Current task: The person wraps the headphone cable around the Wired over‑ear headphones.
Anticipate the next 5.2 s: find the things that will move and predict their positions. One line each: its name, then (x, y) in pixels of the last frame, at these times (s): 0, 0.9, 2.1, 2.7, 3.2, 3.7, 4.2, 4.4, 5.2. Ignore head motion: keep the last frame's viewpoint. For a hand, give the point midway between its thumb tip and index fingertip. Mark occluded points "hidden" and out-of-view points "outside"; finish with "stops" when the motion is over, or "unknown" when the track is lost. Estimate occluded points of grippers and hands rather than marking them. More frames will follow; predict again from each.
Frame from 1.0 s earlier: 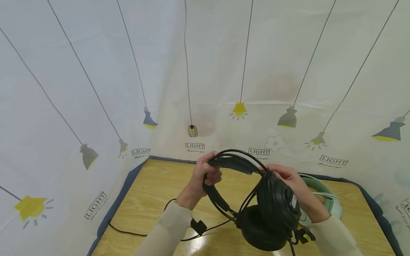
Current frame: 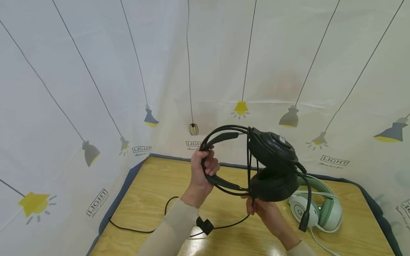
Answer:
black wired over-ear headphones: (253, 164) (242, 156) (242, 172) (241, 171) (235, 172) (237, 179) (241, 191) (243, 194) (247, 196)
left hand: (211, 150) (208, 148) (218, 156) (215, 155) (214, 159) (217, 162) (222, 166) stops
right hand: (248, 193) (237, 225) (259, 196) (268, 215) (277, 214) (289, 197) (284, 173) (283, 165) (274, 158)

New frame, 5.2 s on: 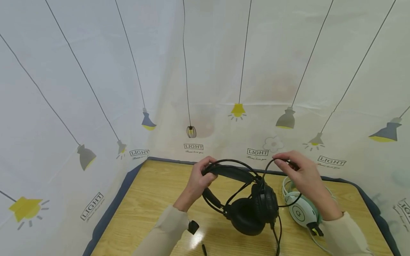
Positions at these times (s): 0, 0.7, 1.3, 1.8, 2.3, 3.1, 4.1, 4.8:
black wired over-ear headphones: (245, 198) (252, 199) (259, 182) (261, 166) (249, 152) (228, 148) (227, 158) (232, 165)
left hand: (218, 168) (215, 167) (217, 159) (216, 155) (207, 151) (193, 149) (198, 154) (205, 156)
right hand: (272, 159) (260, 171) unknown

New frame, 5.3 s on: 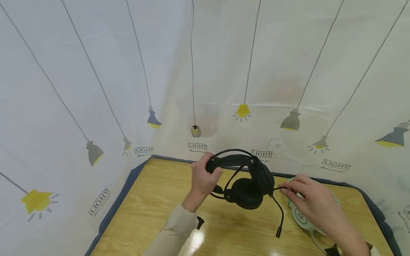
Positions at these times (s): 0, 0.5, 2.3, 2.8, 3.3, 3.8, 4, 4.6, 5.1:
black wired over-ear headphones: (242, 180) (247, 190) (246, 212) (248, 204) (243, 182) (232, 164) (228, 160) (228, 168) (235, 178)
left hand: (219, 162) (224, 167) (215, 176) (214, 170) (212, 164) (200, 160) (198, 160) (201, 160) (212, 163)
right hand: (276, 189) (270, 182) (258, 183) unknown

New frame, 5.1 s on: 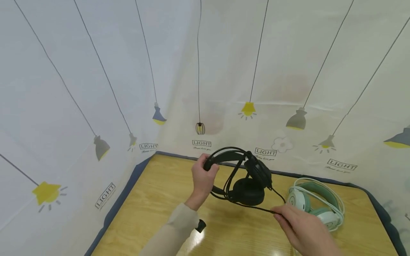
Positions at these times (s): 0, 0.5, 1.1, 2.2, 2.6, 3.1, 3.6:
black wired over-ear headphones: (240, 177) (245, 195) (244, 204) (244, 208) (239, 209) (248, 200) (248, 199)
left hand: (216, 162) (225, 169) (226, 173) (230, 171) (232, 174) (220, 173) (229, 183)
right hand: (270, 212) (271, 193) (271, 180) (261, 185) (255, 191) (265, 192) (266, 194)

